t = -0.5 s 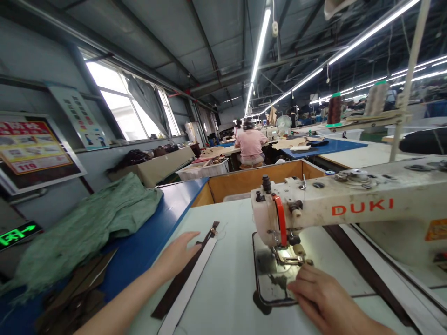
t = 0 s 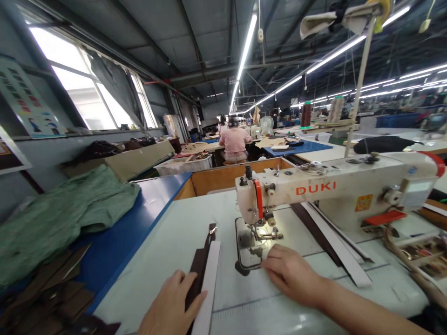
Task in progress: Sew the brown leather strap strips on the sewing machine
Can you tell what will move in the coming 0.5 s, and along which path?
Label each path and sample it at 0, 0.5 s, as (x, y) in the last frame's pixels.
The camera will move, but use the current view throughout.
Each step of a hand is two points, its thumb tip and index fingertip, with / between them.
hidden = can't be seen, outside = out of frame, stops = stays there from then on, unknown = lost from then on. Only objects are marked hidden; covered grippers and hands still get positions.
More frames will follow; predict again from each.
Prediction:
dark brown and white strap strip: (204, 281) (236, 297)
left hand: (201, 289)/(199, 279) (229, 308)/(233, 305)
right hand: (267, 271)/(265, 280) outside/(236, 304)

